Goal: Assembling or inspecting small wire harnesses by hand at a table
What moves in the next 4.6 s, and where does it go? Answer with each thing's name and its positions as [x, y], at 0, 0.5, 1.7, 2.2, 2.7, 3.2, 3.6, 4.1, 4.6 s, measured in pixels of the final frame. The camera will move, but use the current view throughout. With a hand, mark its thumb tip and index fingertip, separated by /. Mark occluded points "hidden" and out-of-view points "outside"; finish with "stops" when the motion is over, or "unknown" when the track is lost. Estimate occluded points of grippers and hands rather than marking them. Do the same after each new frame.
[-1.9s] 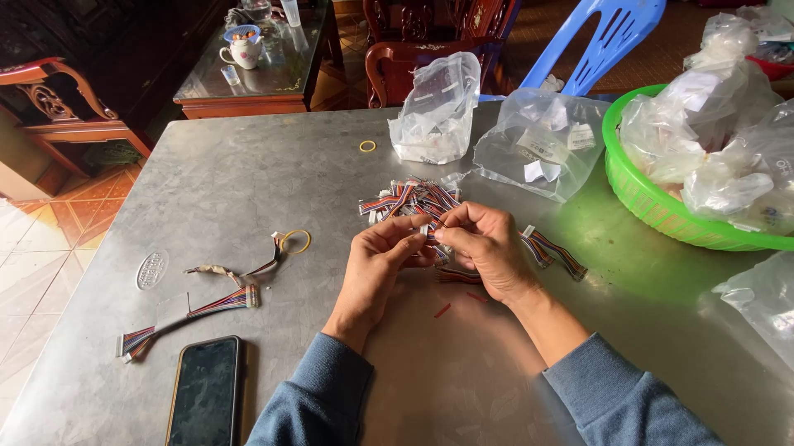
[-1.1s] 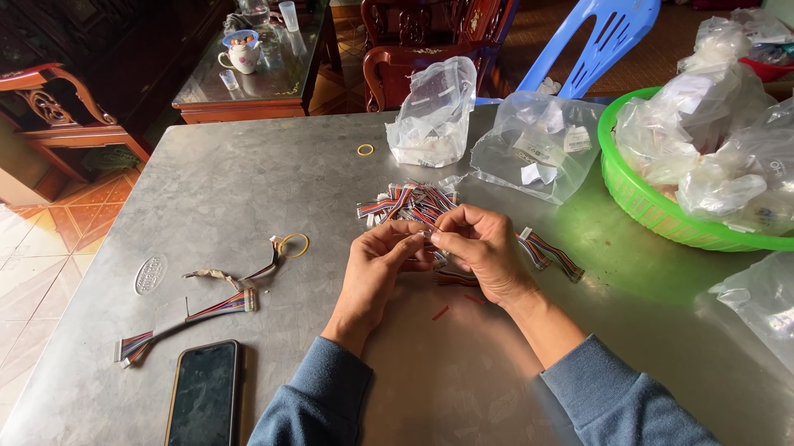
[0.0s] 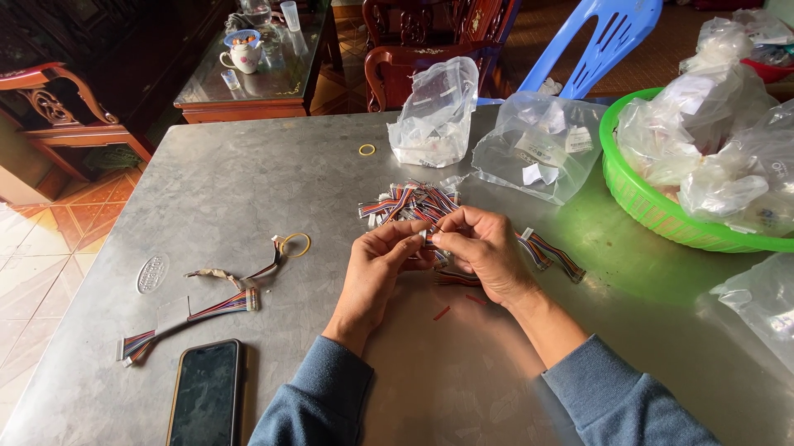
multicolored wire harness with white connectors: [432, 243] [430, 244] [430, 244] [491, 232] [505, 233] [520, 242] [532, 249] stops
multicolored wire harness with white connectors: hidden hidden hidden hidden hidden [457, 207] [447, 214] [433, 218] [437, 221]
left hand: [423, 238]/[430, 225] [421, 235]/[424, 229] [420, 234]/[428, 223] [432, 250]/[427, 229] [426, 273]/[425, 270] [418, 263]/[423, 253] [429, 236]/[429, 232] [427, 248]/[434, 247] [429, 249]/[439, 252]
right hand: [436, 240]/[440, 238] [434, 242]/[442, 240] [435, 240]/[441, 239] [473, 227]/[479, 234] [483, 233]/[491, 222] [460, 215]/[458, 205] [439, 227]/[439, 220] [420, 236]/[426, 237] [425, 222]/[434, 232]

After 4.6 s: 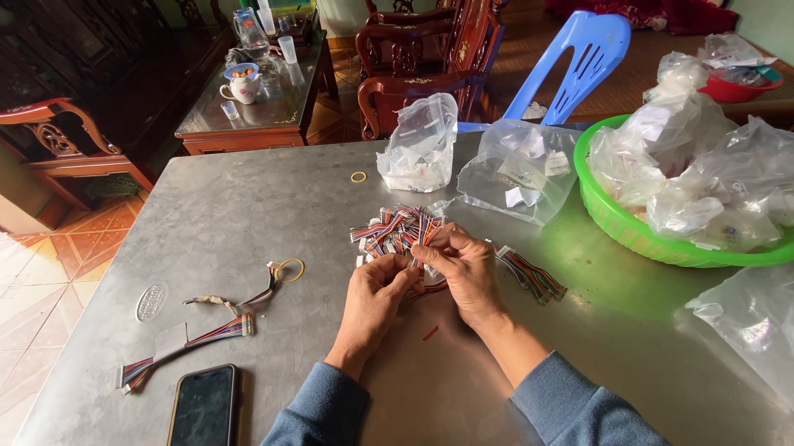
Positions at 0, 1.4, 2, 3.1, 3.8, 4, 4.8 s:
left hand: [416, 271]/[426, 273] [357, 264]/[359, 262] [391, 246]/[394, 244] [397, 259]/[404, 238] [395, 262]/[401, 247] [395, 260]/[399, 246] [401, 253]/[403, 252]
right hand: [410, 245]/[420, 255] [417, 252]/[422, 252] [416, 253]/[422, 251] [416, 265]/[421, 262] [404, 265]/[408, 260] [408, 260]/[412, 257] [405, 257]/[412, 255]

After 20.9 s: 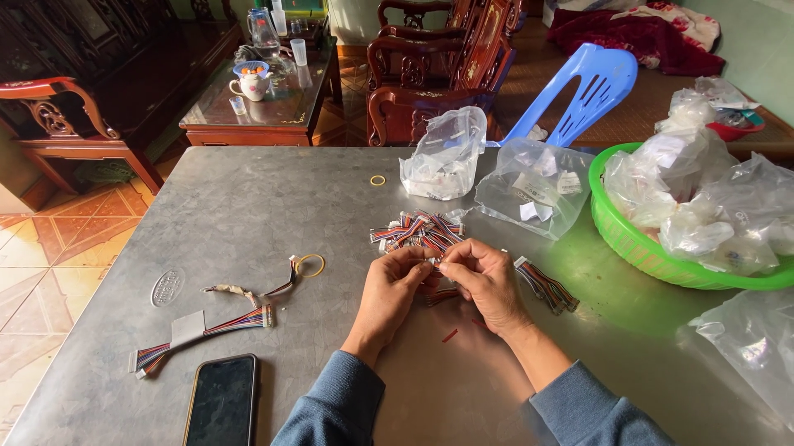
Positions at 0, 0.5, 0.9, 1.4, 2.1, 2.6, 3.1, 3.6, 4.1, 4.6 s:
multicolored wire harness with white connectors: [434, 265] [451, 263] [525, 263] [530, 271] [536, 281] stops
multicolored wire harness with white connectors: [444, 295] [444, 295] [444, 295] [444, 295] [452, 298] [461, 254] [455, 252] [463, 256] [468, 267] [455, 253]
small white connector housing: [433, 261] [450, 260] [501, 254] stops
left hand: [431, 266]/[439, 254] [430, 266]/[434, 245] [394, 268]/[401, 256] [397, 266]/[407, 255] [402, 263]/[408, 255] [440, 262]/[439, 262] [444, 274]/[446, 272] [452, 281]/[456, 281] [457, 288]/[455, 298] [447, 266]/[454, 283]
right hand: [442, 267]/[448, 269] [451, 267]/[456, 270] [511, 261]/[512, 254] [488, 273]/[486, 268] [451, 307]/[454, 300] [470, 244]/[469, 248] [438, 263]/[441, 276] [447, 262]/[452, 273] [463, 254]/[472, 263] [447, 264]/[448, 271]

